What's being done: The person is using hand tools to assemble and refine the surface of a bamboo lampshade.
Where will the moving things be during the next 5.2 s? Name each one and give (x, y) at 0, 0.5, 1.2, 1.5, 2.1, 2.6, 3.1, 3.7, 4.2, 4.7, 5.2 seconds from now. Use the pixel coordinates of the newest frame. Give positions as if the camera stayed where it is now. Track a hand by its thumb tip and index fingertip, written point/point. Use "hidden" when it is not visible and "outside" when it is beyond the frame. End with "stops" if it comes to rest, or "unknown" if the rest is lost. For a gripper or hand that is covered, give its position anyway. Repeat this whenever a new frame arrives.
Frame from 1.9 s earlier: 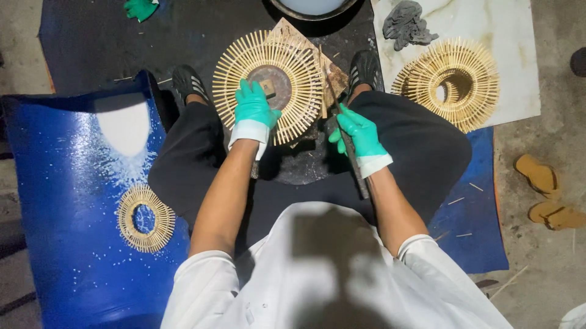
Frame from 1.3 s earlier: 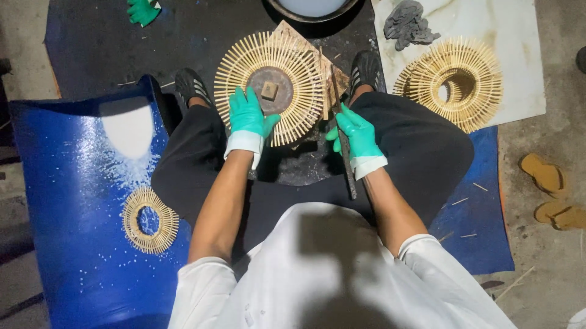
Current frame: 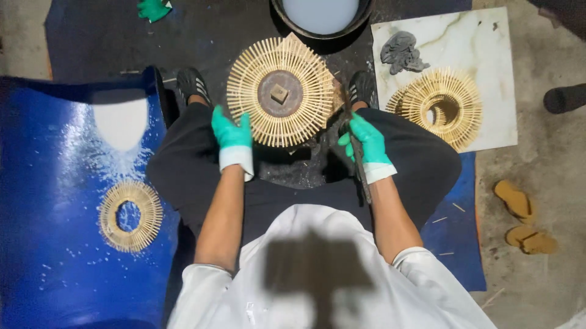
spoked bamboo ring: (280, 92) (277, 85) (394, 67) outside stops
spoked bamboo ring: (130, 216) (130, 216) (130, 216) (130, 216) (130, 216) (157, 70) (180, 139) (233, 117) (473, 107) (482, 71) (444, 62)
long dark metal blade tool: (355, 144) (393, 101) (347, 100) (339, 89) (476, 122) (463, 132) (463, 119) (440, 162) (451, 154) (499, 108) (505, 163)
left hand: (248, 113)/(235, 102) (237, 113)/(234, 102) (303, 87)/(310, 83) (326, 88)/(334, 80) outside (203, 97)/(174, 80) (204, 148)/(169, 138) (249, 148)/(237, 127) (476, 121)/(464, 89) (393, 94)/(384, 73) (372, 87)/(360, 69)
right hand: (355, 120)/(348, 112) (395, 88)/(396, 72) (346, 93)/(350, 75) (338, 82)/(341, 64) (492, 103)/(480, 105) (474, 115)/(462, 108) (470, 99)/(459, 95) (453, 113)/(431, 115) (457, 122)/(448, 124) (499, 95)/(491, 89) (518, 146)/(493, 120)

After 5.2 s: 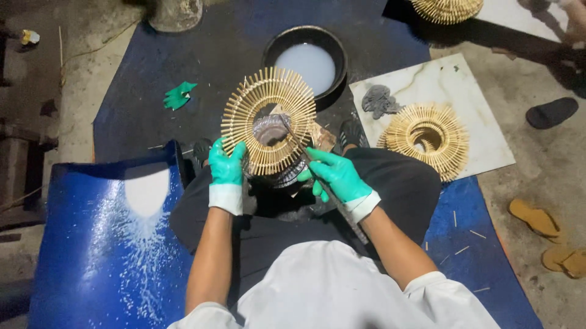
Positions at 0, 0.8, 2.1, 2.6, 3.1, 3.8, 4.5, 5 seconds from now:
spoked bamboo ring: (269, 122) (272, 120) (277, 113) (275, 114) (279, 112) (275, 112) (277, 120) (275, 118)
left hand: (242, 145)/(233, 136) (247, 146)/(237, 137) (258, 149)/(246, 134) (249, 145)/(239, 138) stops
right hand: (315, 164)/(308, 151) (306, 167)/(295, 160) (307, 154)/(295, 149) (305, 161)/(296, 152) (305, 165)/(294, 158) (304, 165)/(294, 158) (299, 169)/(288, 164) (298, 165)/(287, 154)

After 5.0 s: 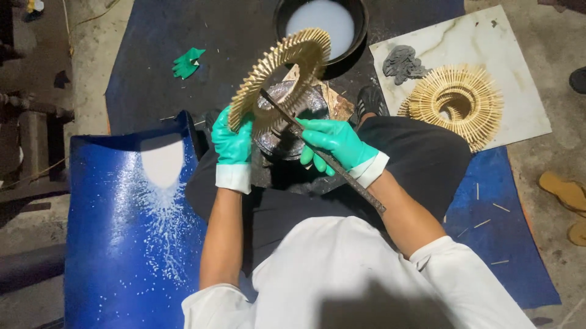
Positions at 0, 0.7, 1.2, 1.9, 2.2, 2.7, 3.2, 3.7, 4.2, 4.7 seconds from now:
spoked bamboo ring: (279, 81) (276, 78) (276, 79) (273, 83) (272, 81) (271, 78) (275, 78) (265, 77) (266, 79) (276, 79)
left hand: (254, 117)/(243, 104) (245, 115)/(235, 105) (244, 118)/(232, 108) (247, 121)/(237, 107) (246, 119)/(234, 109) (243, 118)/(230, 107) (250, 121)/(238, 107) (239, 120)/(226, 112) (240, 122)/(225, 115) (245, 121)/(235, 109)
right hand: (308, 134)/(295, 122) (308, 135)/(298, 125) (313, 131)/(303, 122) (310, 130)/(299, 121) (308, 136)/(296, 130) (306, 136)/(295, 129) (306, 125)/(291, 123) (302, 134)/(291, 129) (305, 135)/(294, 129) (304, 140)/(292, 134)

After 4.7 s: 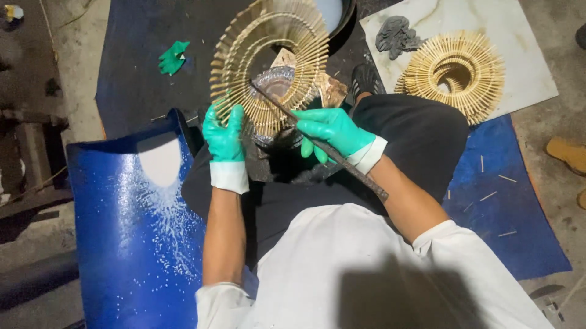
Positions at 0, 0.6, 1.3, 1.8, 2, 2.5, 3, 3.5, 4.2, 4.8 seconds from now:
spoked bamboo ring: (269, 65) (262, 68) (273, 77) (264, 71) (264, 72) (263, 67) (265, 73) (260, 72) (267, 73) (266, 70)
long dark metal blade tool: (318, 140) (319, 133) (324, 143) (324, 151) (323, 137) (320, 135) (323, 141) (323, 153) (325, 150) (318, 152)
left hand: (241, 113)/(229, 102) (238, 114)/(226, 107) (252, 122)/(237, 108) (239, 118)/(227, 109) (241, 118)/(228, 109) (238, 114)/(228, 104) (243, 117)/(230, 107) stops

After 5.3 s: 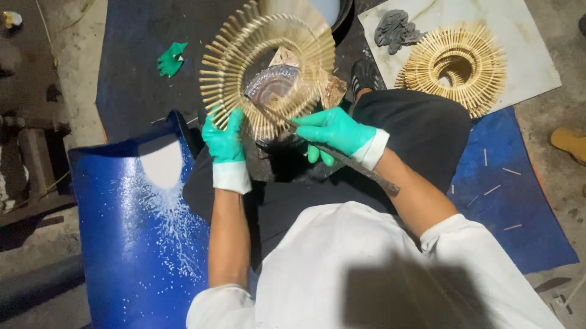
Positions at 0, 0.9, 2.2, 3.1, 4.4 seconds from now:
spoked bamboo ring: (267, 68) (269, 68) (267, 75) (268, 80) (272, 122)
long dark metal blade tool: (324, 147) (319, 147) (327, 147) (334, 155) (318, 107)
left hand: (240, 112)/(227, 103) (239, 113)/(227, 105) (241, 117)/(227, 109) (245, 121)/(231, 112) (259, 151)/(241, 142)
right hand: (303, 121)/(293, 115) (303, 121)/(293, 115) (305, 129)/(294, 128) (306, 136)/(295, 133) (302, 107)/(307, 107)

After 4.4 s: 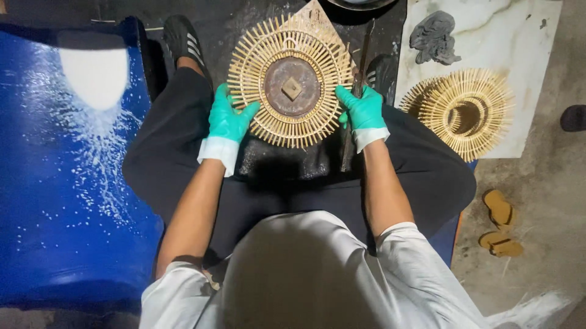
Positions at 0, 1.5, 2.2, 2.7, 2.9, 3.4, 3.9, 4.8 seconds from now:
long dark metal blade tool: (357, 96) (360, 68) (462, 161) (375, 171) (385, 174) (393, 171) (426, 144) (371, 144)
round metal mold with square peg: (291, 88) (291, 88) (291, 74) (291, 75) (291, 82) (293, 84) (285, 75) (291, 78)
left hand: (256, 108)/(234, 84) (315, 115)/(311, 72) (295, 103)/(282, 57) (294, 106)/(284, 62) (292, 108)/(286, 65) (286, 104)/(295, 67) (294, 108)/(287, 60) (298, 109)/(301, 66)
right hand: (339, 88)/(342, 87) (343, 87)/(349, 85) (412, 141)/(400, 125) (346, 146)/(347, 137) (354, 143)/(353, 134) (367, 143)/(371, 131) (396, 125)/(376, 128) (375, 134)/(367, 120)

